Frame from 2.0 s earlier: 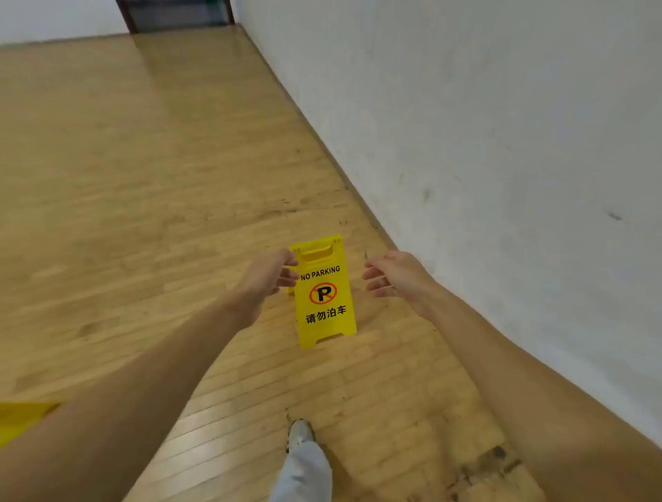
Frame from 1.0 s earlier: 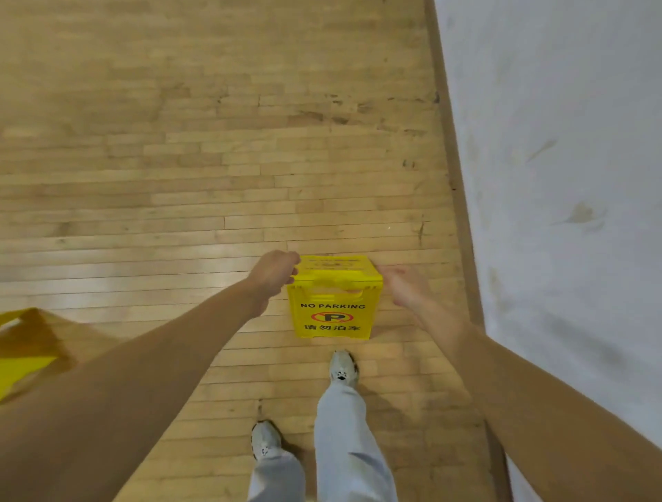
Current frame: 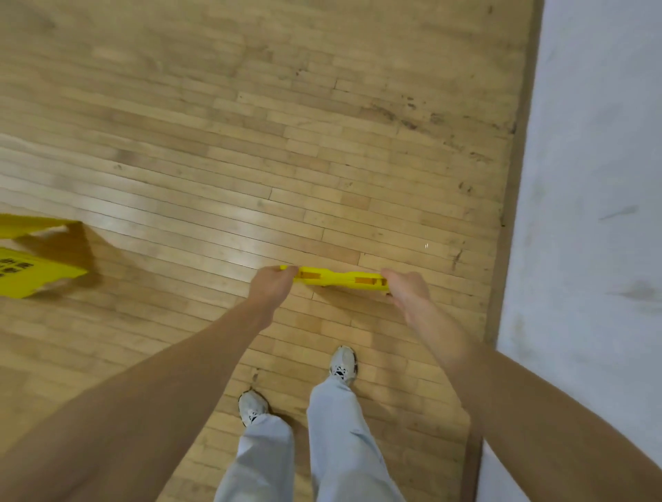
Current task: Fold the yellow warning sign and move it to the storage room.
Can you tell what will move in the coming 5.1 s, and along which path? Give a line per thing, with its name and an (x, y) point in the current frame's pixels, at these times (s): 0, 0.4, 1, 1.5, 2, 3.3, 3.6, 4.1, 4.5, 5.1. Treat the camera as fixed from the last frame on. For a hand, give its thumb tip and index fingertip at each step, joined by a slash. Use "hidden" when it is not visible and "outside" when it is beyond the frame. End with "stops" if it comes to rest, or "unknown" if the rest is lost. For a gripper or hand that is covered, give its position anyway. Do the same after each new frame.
yellow No Parking sign: (335, 278) (241, 270) outside outside outside outside outside outside outside outside
yellow Cleaning in Progress sign: (29, 264) (29, 264) (29, 264) (29, 264) (29, 264) outside outside outside outside outside
left hand: (297, 264)/(297, 275) (101, 277)/(119, 300) outside outside outside outside outside outside outside outside
right hand: (376, 268)/(381, 283) (222, 254)/(252, 289) outside outside outside outside outside outside outside outside

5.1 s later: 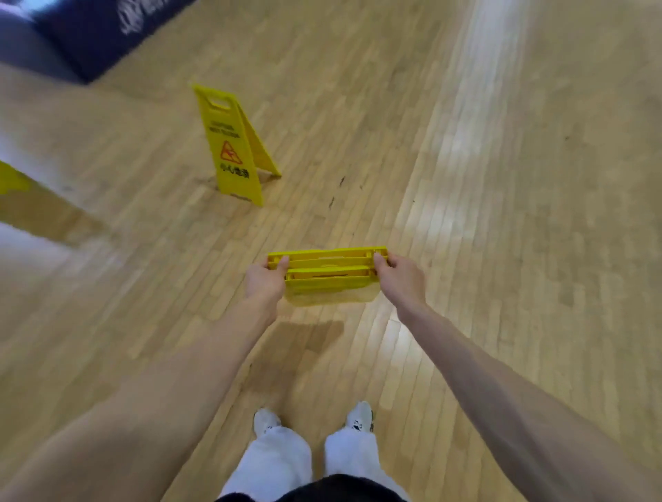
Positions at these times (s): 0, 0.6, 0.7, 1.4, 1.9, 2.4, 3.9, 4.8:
yellow No Parking sign: (331, 286) (27, 430) outside outside outside outside hidden hidden
yellow Cleaning in Progress sign: (328, 258) outside outside outside outside hidden hidden hidden
left hand: (280, 257)/(279, 264) outside outside unknown
right hand: (372, 252)/(368, 268) outside outside outside unknown

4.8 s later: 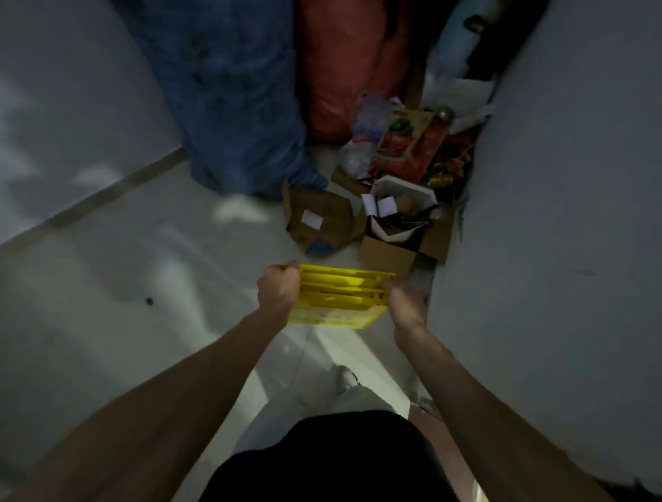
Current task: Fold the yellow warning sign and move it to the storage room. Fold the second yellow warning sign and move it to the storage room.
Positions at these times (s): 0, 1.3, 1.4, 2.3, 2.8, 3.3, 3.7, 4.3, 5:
yellow No Parking sign: (335, 308) (403, 336) (411, 337) (429, 339) (426, 344) (426, 344) (426, 344) (426, 344) hidden
yellow Cleaning in Progress sign: (341, 279) (424, 329) (433, 332) (471, 341) (471, 341) (471, 341) (471, 341) hidden hidden
left hand: (293, 264)/(290, 274) (431, 291)/(427, 292) (443, 295)/(435, 296) (466, 309)/(468, 313) (441, 307)/(438, 312) (447, 411)/(441, 420) outside outside unknown
right hand: (386, 277)/(382, 283) (411, 362)/(418, 356) (418, 366)/(427, 361) (452, 379)/(463, 365) (435, 373)/(438, 364) (442, 468)/(439, 458) outside outside unknown

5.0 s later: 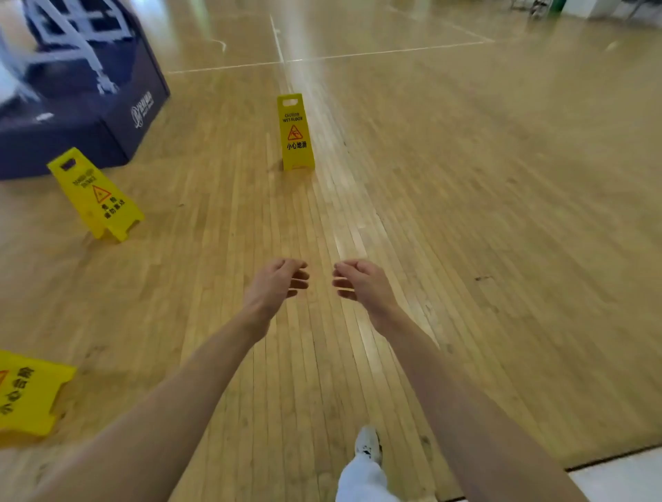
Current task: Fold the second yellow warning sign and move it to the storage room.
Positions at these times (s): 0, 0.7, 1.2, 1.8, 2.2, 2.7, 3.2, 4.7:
left hand: (297, 263)/(309, 271) (284, 128)/(292, 135) (262, 87)/(270, 91) (284, 56)/(288, 58) (269, 54)/(273, 56) (260, 47)/(265, 51) (276, 58)/(278, 62) (278, 93)/(278, 101)
right hand: (336, 270)/(331, 274) (315, 139)/(313, 146) (291, 86)/(290, 95) (302, 61)/(301, 68) (286, 62)/(286, 68) (279, 50)/(278, 53) (293, 64)/(293, 66) (298, 91)/(300, 96)

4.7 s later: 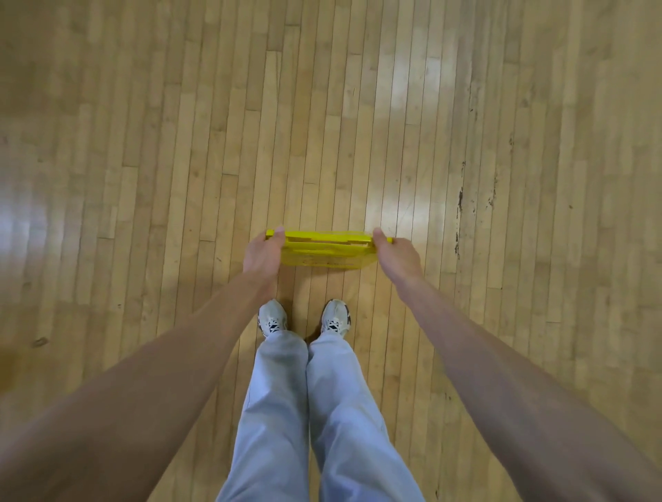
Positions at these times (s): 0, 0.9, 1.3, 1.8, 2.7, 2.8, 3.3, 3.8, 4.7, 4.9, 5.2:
yellow Caution Wet Floor sign: (328, 249) (9, 369) outside outside outside outside outside outside outside outside outside
left hand: (279, 226)/(276, 235) outside unknown
right hand: (379, 226)/(376, 251) outside unknown

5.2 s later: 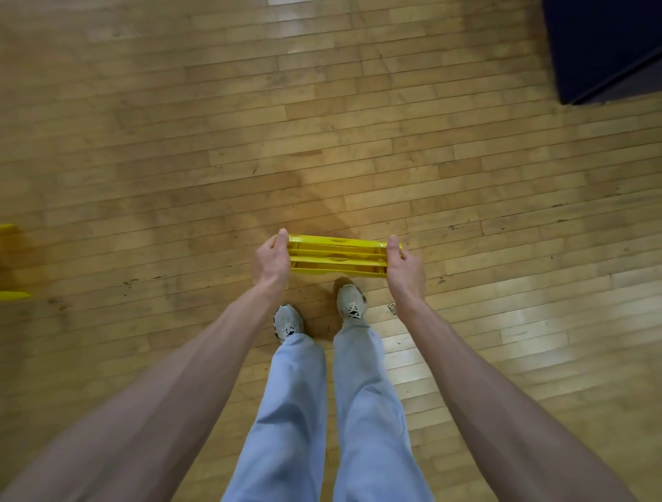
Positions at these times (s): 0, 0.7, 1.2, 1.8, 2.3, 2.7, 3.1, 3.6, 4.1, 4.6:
yellow Caution Wet Floor sign: (337, 265) (159, 372) outside outside outside outside hidden hidden hidden hidden
yellow Danger Keep Distance sign: (338, 245) (201, 261) outside outside outside outside outside outside outside outside
left hand: (282, 229)/(295, 248) (7, 379)/(67, 390) outside unknown
right hand: (392, 235)/(379, 257) (174, 286)/(227, 292) outside unknown

